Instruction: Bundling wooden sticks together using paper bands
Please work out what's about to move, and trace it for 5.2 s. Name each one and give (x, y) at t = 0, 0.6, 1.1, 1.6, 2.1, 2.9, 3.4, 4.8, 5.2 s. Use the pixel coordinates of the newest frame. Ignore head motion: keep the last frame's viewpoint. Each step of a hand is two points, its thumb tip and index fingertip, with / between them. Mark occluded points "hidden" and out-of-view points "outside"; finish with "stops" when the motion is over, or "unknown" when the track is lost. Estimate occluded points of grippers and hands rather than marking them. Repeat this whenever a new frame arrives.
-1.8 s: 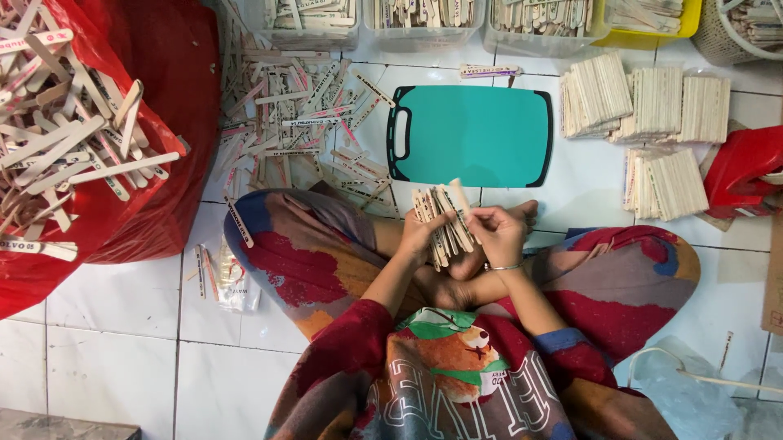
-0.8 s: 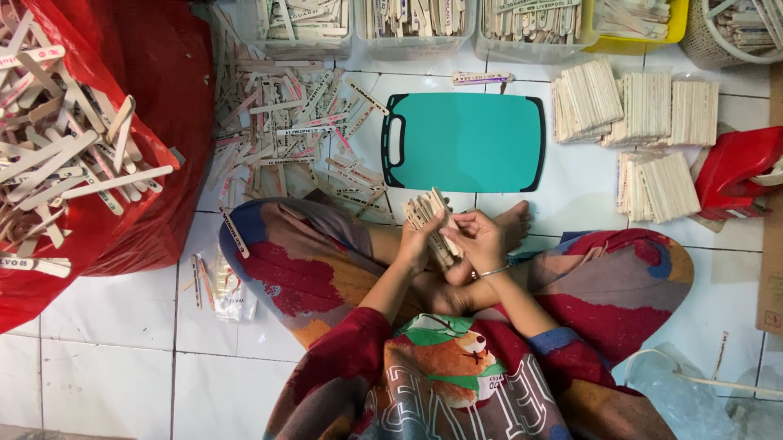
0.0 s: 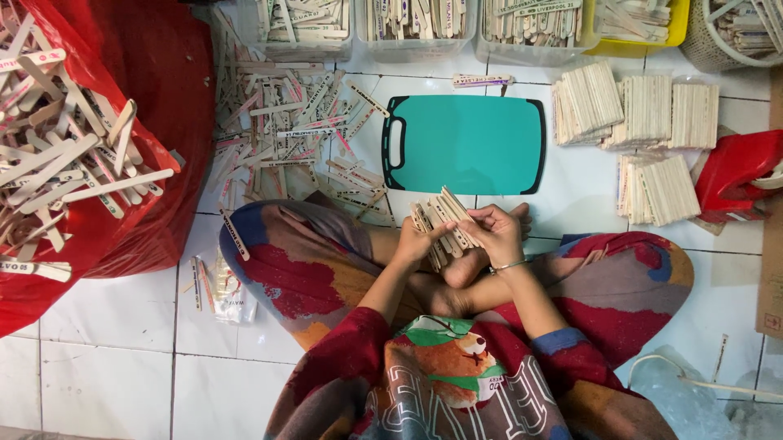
left hand: (455, 224)/(448, 220) (453, 224)/(444, 222) (455, 221)/(445, 216) (451, 221)/(441, 216) (453, 219)/(442, 215) (444, 208)/(445, 212) (457, 216)/(449, 214) (455, 221)/(445, 214) (454, 222)/(447, 217)
right hand: (459, 223)/(468, 211) (455, 228)/(467, 216) (456, 223)/(469, 209) (452, 226)/(466, 210) (453, 227)/(465, 209) (441, 230)/(461, 210) (451, 225)/(473, 205) (457, 220)/(481, 199) (455, 219)/(482, 199)

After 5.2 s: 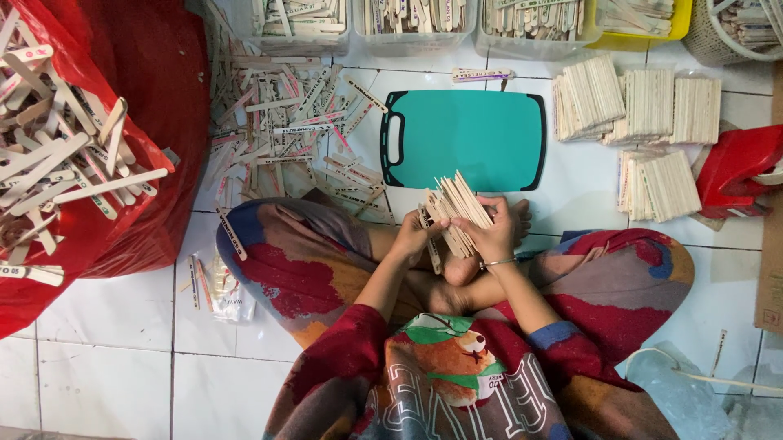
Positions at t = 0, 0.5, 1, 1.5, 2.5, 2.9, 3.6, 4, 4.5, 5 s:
bundle of wooden sticks: (453, 214) (456, 211) (456, 208) (452, 206) (453, 206) (452, 189) (446, 149) stops
left hand: (454, 219)/(447, 214) (452, 214)/(448, 216) (449, 215)/(446, 212) (451, 212)/(445, 209) (444, 217)/(442, 201) (446, 198)/(441, 191) (439, 128)/(436, 139) (443, 141)/(427, 129) (445, 179)/(450, 125) (446, 182)/(454, 128)
right hand: (455, 216)/(482, 196) (453, 220)/(478, 198) (452, 223)/(480, 197) (449, 225)/(476, 193) (441, 229)/(477, 197) (448, 218)/(474, 176) (450, 168)/(452, 130) (451, 177)/(447, 137) (463, 160)/(464, 117) (456, 159)/(467, 114)

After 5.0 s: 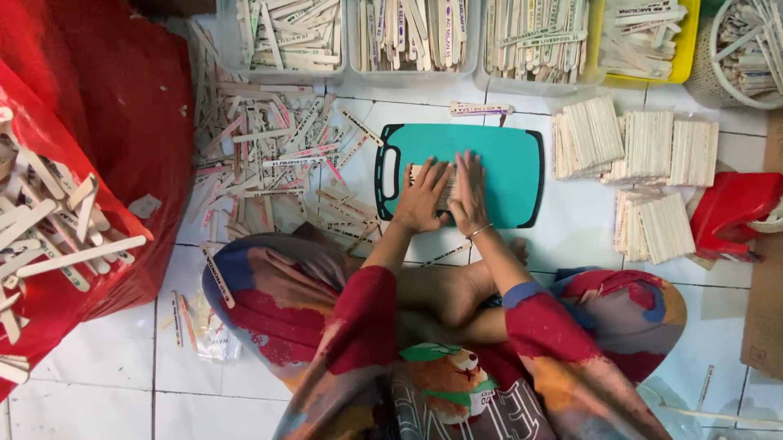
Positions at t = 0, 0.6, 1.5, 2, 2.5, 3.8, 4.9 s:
bundle of wooden sticks: (437, 186) (434, 187) (442, 201) (442, 199) (441, 197) (447, 186) (441, 185)
clear plastic wrapper: hidden hidden (215, 309) (233, 317) (194, 307) (392, 167) (370, 135)
left hand: (442, 220)/(451, 166) (397, 225)/(395, 194) (234, 311)/(232, 307) (221, 309)/(221, 313) (172, 306)/(173, 299) (400, 187)/(394, 178) (392, 154)/(386, 156)
right hand: (453, 199)/(465, 155) (446, 213)/(444, 172) (446, 226)/(454, 186) (445, 226)/(454, 186) (447, 225)/(455, 185) (444, 214)/(457, 177) (446, 212)/(450, 175)

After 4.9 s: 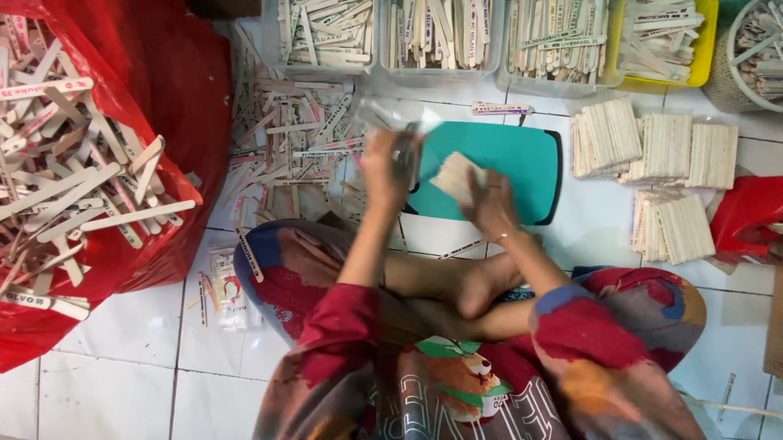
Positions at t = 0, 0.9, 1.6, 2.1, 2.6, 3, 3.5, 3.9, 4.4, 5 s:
bundle of wooden sticks: (460, 178) (495, 218) (493, 202) (475, 196) (469, 194) (468, 191) (469, 189) (467, 189) stops
clear plastic wrapper: (398, 122) (439, 178) (437, 182) (427, 171) (427, 178) (434, 184) (453, 187) stops
left hand: (416, 141)/(412, 142) (465, 211)/(468, 200) (456, 210)/(465, 205) (451, 199)/(461, 184) (462, 213)/(470, 188) (460, 213)/(464, 180) (474, 213)/(476, 171) stops
right hand: (463, 205)/(469, 169) (497, 243)/(497, 206) (493, 227)/(497, 189) (483, 222)/(483, 186) (474, 217)/(483, 198) (481, 201)/(490, 180) (496, 190)/(499, 187) (491, 187)/(496, 175) (495, 182)/(496, 168) (498, 178)/(495, 170)

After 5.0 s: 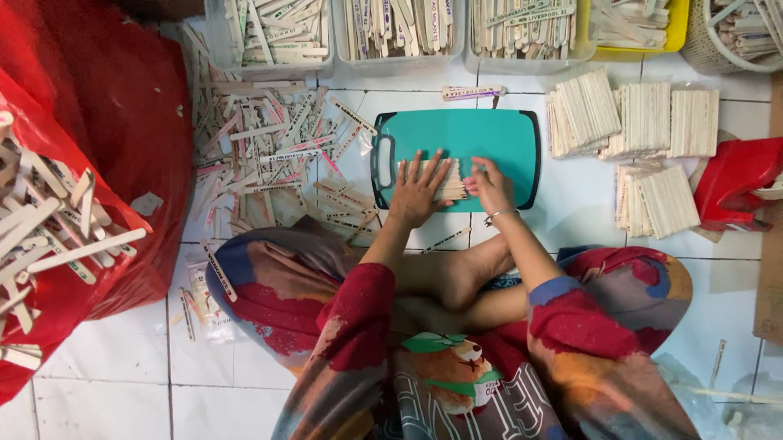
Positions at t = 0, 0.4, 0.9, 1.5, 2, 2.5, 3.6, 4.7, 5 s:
purple-printed wooden stick: hidden hidden hidden hidden hidden (468, 89) (471, 155) stops
plain wooden stick: hidden hidden hidden hidden hidden hidden (472, 142) (488, 190) (470, 196)
black-printed wooden stick: hidden hidden hidden hidden hidden (466, 85) (484, 131) stops
right hand: (476, 164)/(473, 156) (473, 173)/(472, 160) (476, 187)/(476, 173) (471, 188)/(476, 172) (485, 146)/(483, 135) (483, 100)/(482, 93) (496, 151)/(499, 149) (524, 183)/(511, 180) (494, 192)/(484, 187)

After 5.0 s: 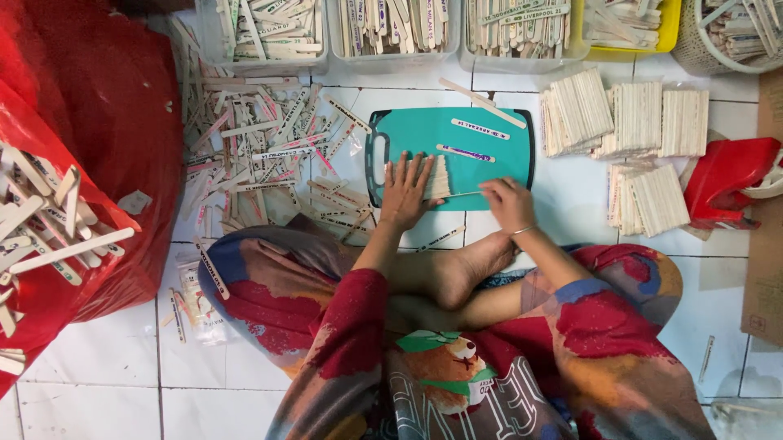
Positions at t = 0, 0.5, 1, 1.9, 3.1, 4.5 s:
bundle of wooden sticks: (421, 177) (421, 182) (419, 186) (421, 189) stops
clear plastic wrapper: (425, 177) (425, 182) (424, 186) (425, 189) stops
purple-printed wooden stick: (466, 153) (463, 150) (468, 193) (463, 171) (498, 156) (470, 176)
left hand: (443, 203)/(433, 156) (446, 208)/(433, 158) (446, 213)/(435, 164) (444, 218)/(440, 168) (444, 215)/(433, 165) (445, 220)/(450, 176)
right hand: (487, 191)/(478, 185) (479, 165)/(476, 156) (471, 197)/(465, 185) (469, 172)/(477, 169) (514, 164)/(521, 159) (485, 178)/(490, 171)

